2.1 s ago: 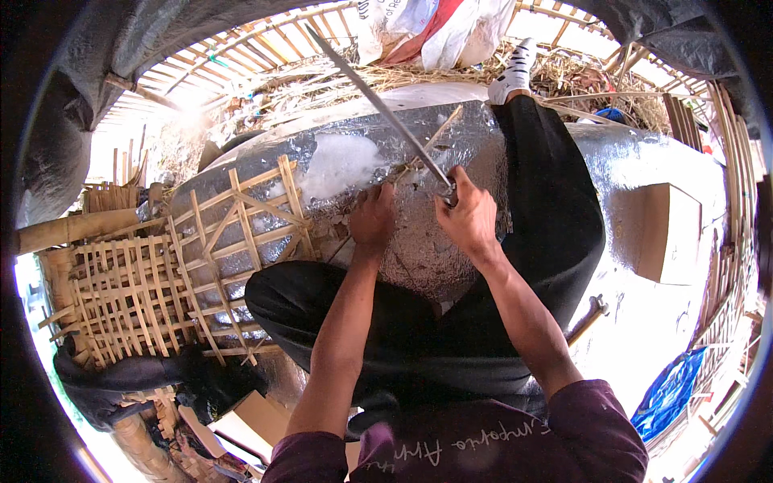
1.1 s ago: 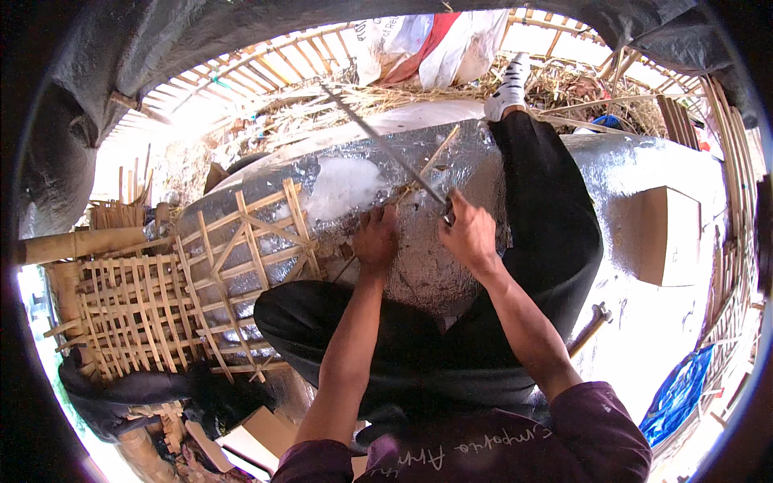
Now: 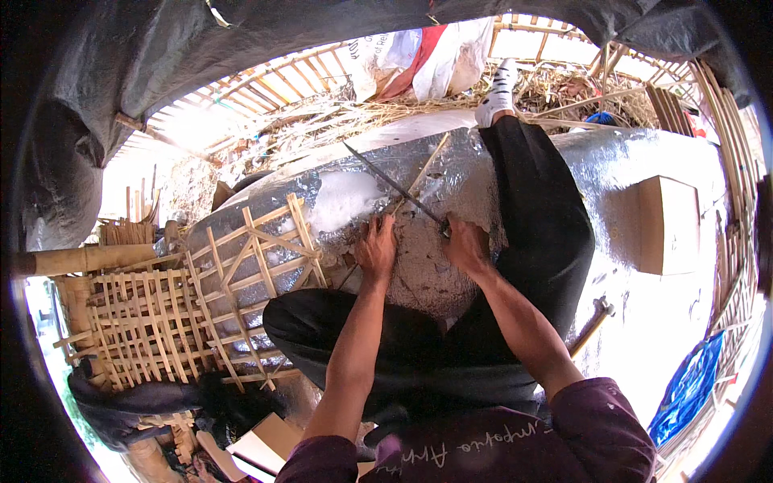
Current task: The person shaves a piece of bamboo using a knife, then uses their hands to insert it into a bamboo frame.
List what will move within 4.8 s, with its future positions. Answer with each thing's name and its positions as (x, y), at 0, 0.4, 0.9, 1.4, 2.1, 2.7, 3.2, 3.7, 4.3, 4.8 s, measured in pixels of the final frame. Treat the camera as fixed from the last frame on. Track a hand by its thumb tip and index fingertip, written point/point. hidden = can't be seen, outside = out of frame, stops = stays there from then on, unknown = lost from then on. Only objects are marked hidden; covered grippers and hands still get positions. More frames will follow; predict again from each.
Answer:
machete: (400, 190) (453, 142) (412, 158) (384, 169) (382, 162) (381, 166) (379, 151) (391, 180) (376, 153) (390, 173)
right hand: (446, 240)/(449, 222) (456, 214)/(459, 201) (443, 226)/(452, 207) (440, 234)/(443, 207) (440, 224)/(442, 202) (434, 227)/(439, 202) (434, 222)/(442, 192) (442, 233)/(444, 211) (436, 223)/(442, 192) (438, 229)/(443, 206)

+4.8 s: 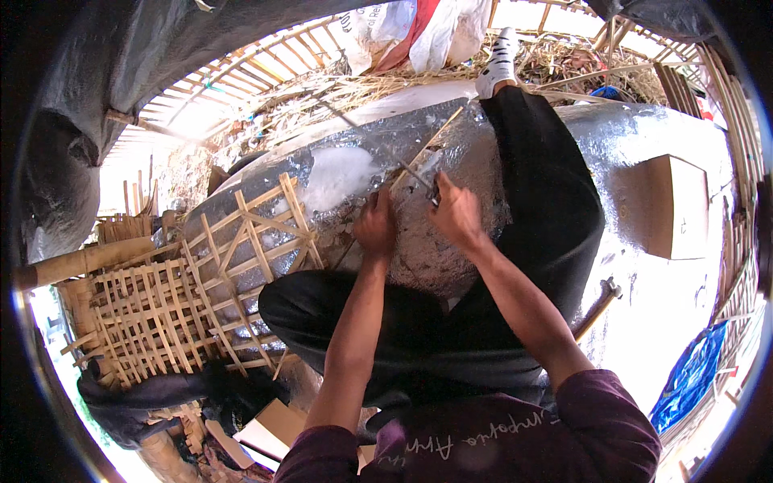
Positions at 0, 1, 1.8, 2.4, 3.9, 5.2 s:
machete: (382, 146) (437, 111) (447, 113) (427, 134) (395, 180) (375, 162)
short bamboo piece: (432, 141) (427, 138) (386, 128) (359, 192) (425, 107) (361, 105)
long thin bamboo strip: (350, 246) (365, 225) stops
left hand: (384, 200)/(382, 191) (413, 171)/(401, 156) (395, 140)/(394, 141) (371, 182)/(370, 177) (439, 108)/(424, 122) (263, 74)/(335, 43)
right hand: (435, 203)/(439, 179) (447, 192)/(456, 178) (453, 189)/(458, 171) (437, 199)/(440, 189) (447, 203)/(440, 188) (439, 198)/(443, 173)

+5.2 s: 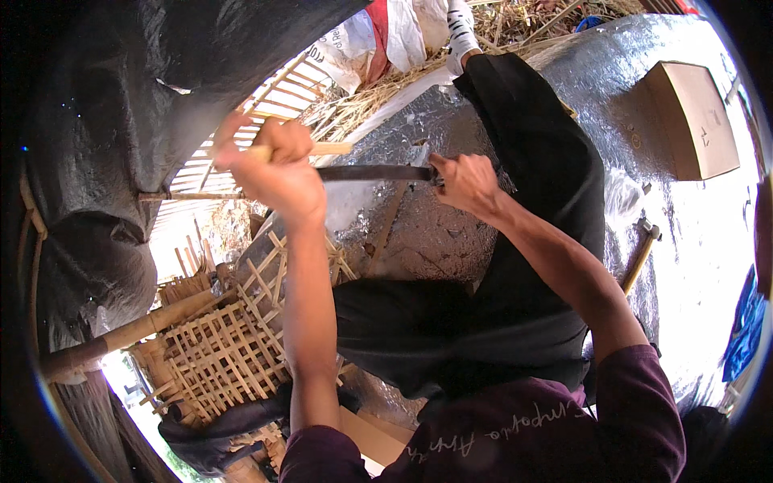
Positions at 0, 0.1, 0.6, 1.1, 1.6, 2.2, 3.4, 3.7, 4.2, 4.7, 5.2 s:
machete: (372, 173) (374, 156) (413, 156) (425, 169) stops
short bamboo piece: (287, 150) (273, 196) (349, 288) (340, 316) (342, 374) (356, 313) (364, 309) (367, 311) (360, 321) (353, 318) (363, 324)
long thin bamboo strip: (385, 229) (385, 229) (385, 229) (385, 229) (384, 180) (725, 156) (681, 314) stops
left hand: (207, 166)/(255, 112) (196, 227)/(230, 172) (294, 320)/(310, 302) (293, 343)/(309, 325) (288, 400)/(303, 384) (296, 328)/(318, 317) (304, 325)/(315, 321) (307, 326)/(320, 318) (309, 334)/(324, 326) (306, 334)/(319, 327) (313, 327)/(328, 320)
right hand: (441, 187)/(438, 162) (447, 184)/(447, 159) (463, 195)/(474, 176) (431, 228)/(411, 206) (378, 206)/(377, 204) (690, 239)/(686, 240) (432, 296)/(435, 266) (442, 295)/(446, 287) (435, 270)/(446, 284) (405, 280)/(422, 275) (428, 299)/(423, 293)

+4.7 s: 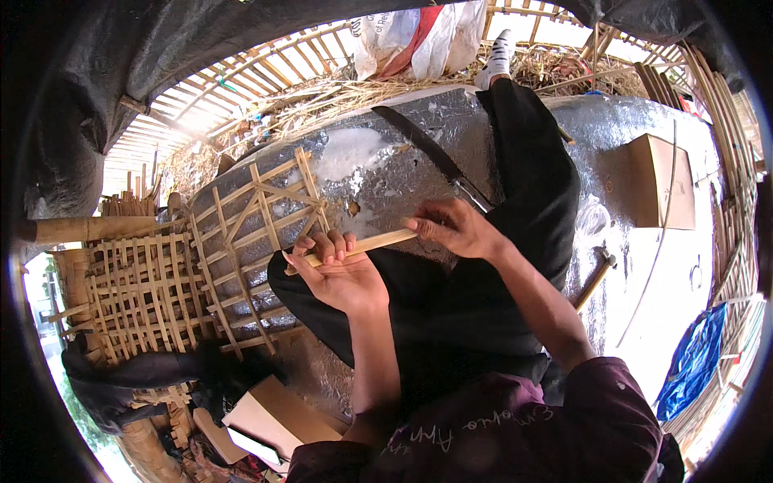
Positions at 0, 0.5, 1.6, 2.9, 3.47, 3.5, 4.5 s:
short bamboo piece: (351, 249) (355, 261) (366, 291) (368, 289) (386, 294) (385, 295) (378, 258)
left hand: (289, 257)/(311, 248) (296, 253)/(318, 248) (331, 235)/(349, 246) (311, 252)/(355, 241) (346, 247)/(382, 249) (347, 247)/(382, 249) (340, 225)/(352, 222)
right hand: (412, 225)/(422, 230) (420, 256)/(416, 250) (412, 329)/(419, 322) (378, 206)/(384, 197) (399, 239)/(395, 230) (402, 234)/(399, 226) (413, 218)/(413, 203)

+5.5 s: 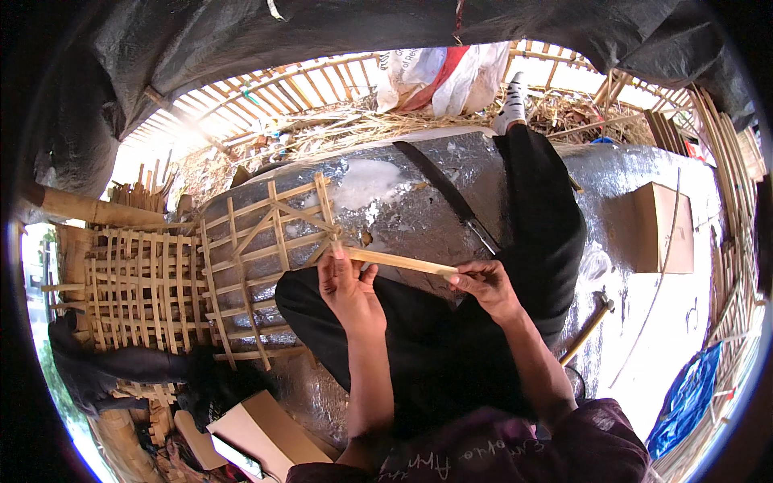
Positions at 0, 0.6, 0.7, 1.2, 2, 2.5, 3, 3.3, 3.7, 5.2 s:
machete: (449, 191) (449, 191) (449, 191) (448, 192) (429, 191) (423, 183) (420, 190) (429, 194) (414, 183) (417, 183)
short bamboo piece: (397, 261) (409, 276) (410, 282) (407, 210) (407, 201) stops
left hand: (337, 254)/(337, 249) (370, 297)/(362, 264) (384, 299)/(383, 270) (411, 217)/(403, 212) (407, 204)/(403, 207) stops
right hand: (452, 277)/(448, 275) (454, 257)/(449, 255) (449, 259)/(445, 254) (476, 238)/(485, 223) (454, 251)/(454, 237) (454, 232)/(460, 227) stops

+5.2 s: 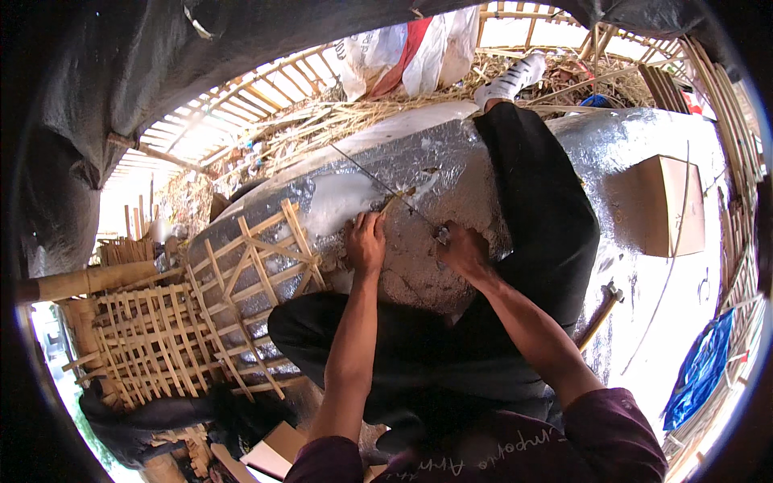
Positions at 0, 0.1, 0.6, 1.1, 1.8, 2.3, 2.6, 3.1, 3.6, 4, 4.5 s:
machete: (391, 191) (390, 180) (388, 190) (387, 172) (398, 188) (390, 188) (416, 162) (425, 163) (413, 168) (401, 179) (397, 183)
short bamboo piece: (384, 210) (382, 211) (381, 210) (382, 211) (382, 211) (379, 213) (340, 197) (355, 208) (374, 219) stops
left hand: (381, 218)/(378, 218) (377, 216)/(374, 216) (378, 215)/(374, 216) (381, 214)/(377, 215) (378, 216)/(374, 215) (377, 218)/(373, 219) (342, 201)/(336, 197) (334, 212)/(325, 198) (369, 227)/(361, 225) stops

